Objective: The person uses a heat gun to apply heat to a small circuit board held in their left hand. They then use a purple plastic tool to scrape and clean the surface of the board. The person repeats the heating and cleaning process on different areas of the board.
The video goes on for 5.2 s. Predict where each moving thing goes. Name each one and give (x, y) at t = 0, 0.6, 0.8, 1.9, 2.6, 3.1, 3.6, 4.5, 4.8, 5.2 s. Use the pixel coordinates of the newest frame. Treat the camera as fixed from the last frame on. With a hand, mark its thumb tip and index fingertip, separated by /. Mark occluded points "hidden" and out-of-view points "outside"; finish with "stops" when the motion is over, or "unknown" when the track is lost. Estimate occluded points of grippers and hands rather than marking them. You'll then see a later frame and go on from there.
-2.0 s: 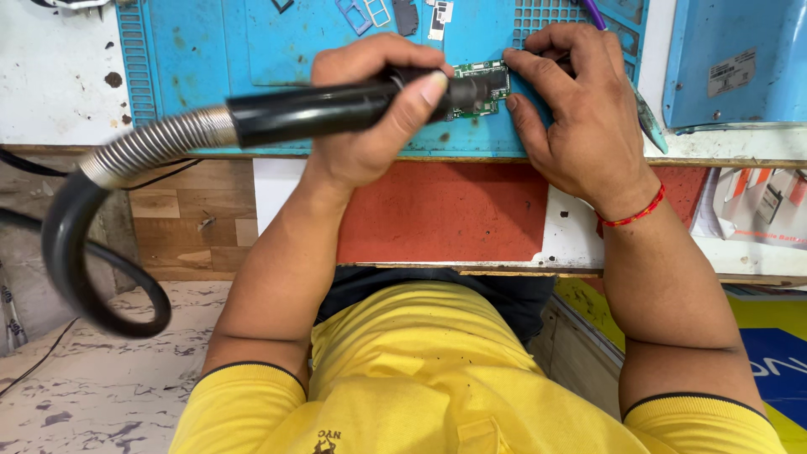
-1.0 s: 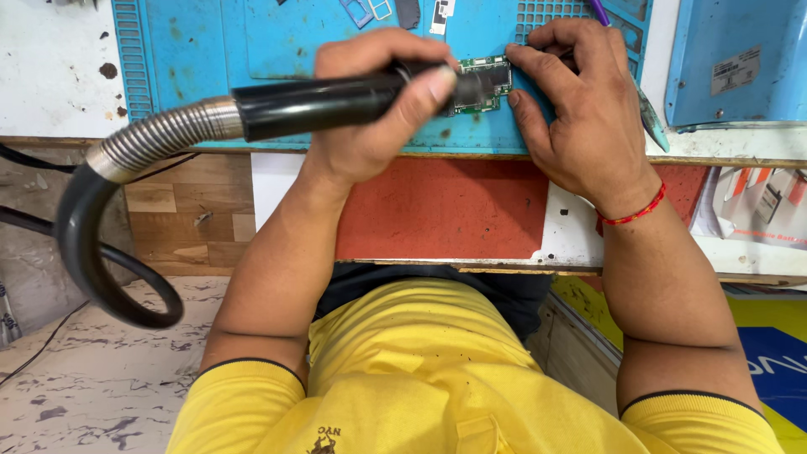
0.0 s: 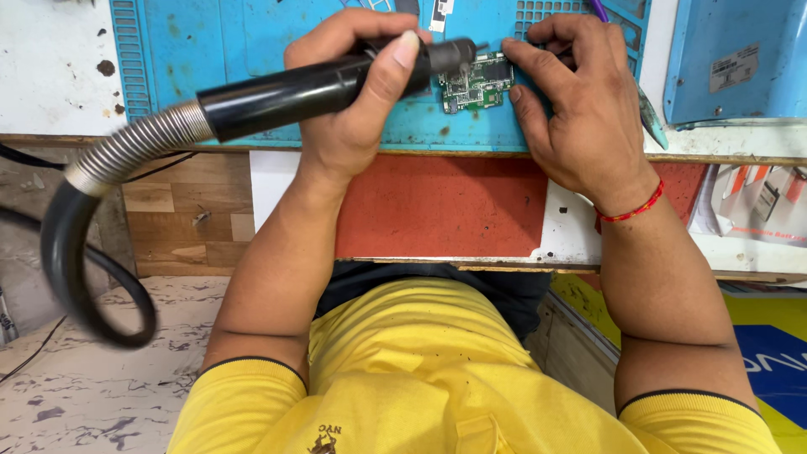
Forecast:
left hand: (421, 62)/(425, 46) (427, 59)/(423, 35) (431, 68)/(429, 45) (439, 79)/(442, 57) (439, 60)/(438, 31) (444, 65)/(444, 43) (452, 70)/(446, 44) (430, 62)/(429, 38) (440, 74)/(441, 52) (438, 83)/(436, 56)

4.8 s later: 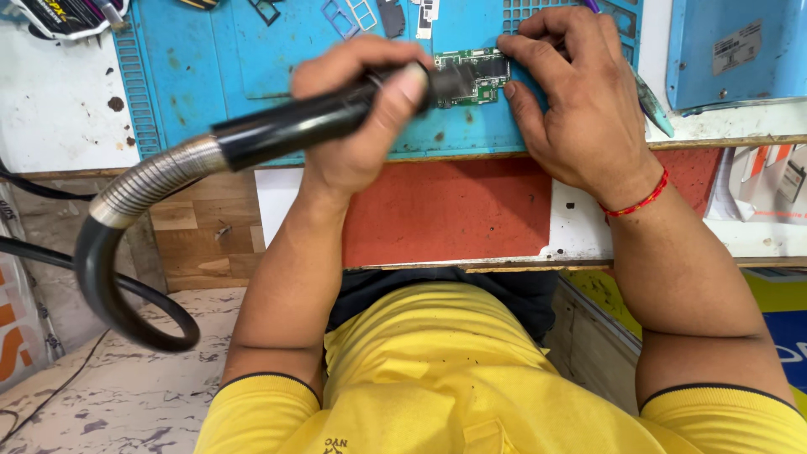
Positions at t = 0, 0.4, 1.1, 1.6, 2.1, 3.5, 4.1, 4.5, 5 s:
left hand: (420, 84)/(422, 62) (418, 93)/(417, 66) (434, 104)/(433, 70) (436, 105)/(432, 72) (433, 100)/(430, 69) (438, 89)/(436, 61) (413, 69)/(412, 44) (433, 95)/(433, 62) (425, 91)/(428, 58)
right hand: (517, 91)/(508, 50) (518, 86)/(510, 47) (527, 83)/(525, 42) (527, 82)/(525, 41) (530, 79)/(520, 44) (526, 74)/(516, 38) (523, 80)/(526, 40) stops

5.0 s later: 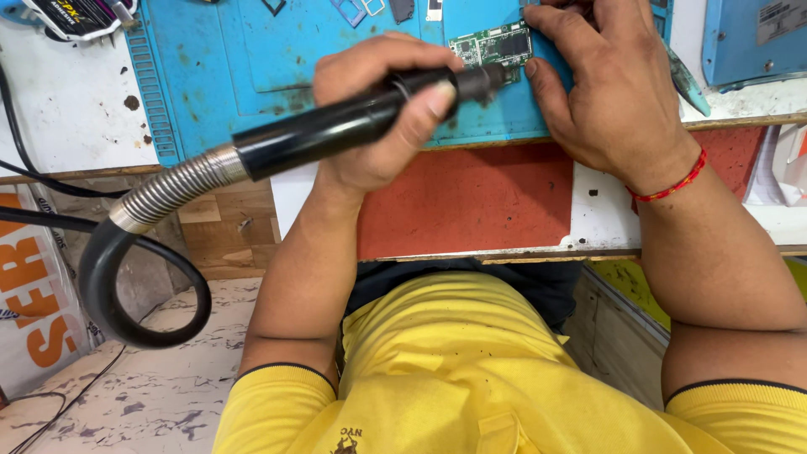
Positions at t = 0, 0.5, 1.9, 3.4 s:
left hand: (437, 86)/(439, 51) (428, 71)/(429, 43) (442, 80)/(437, 56) (436, 68)/(432, 44)

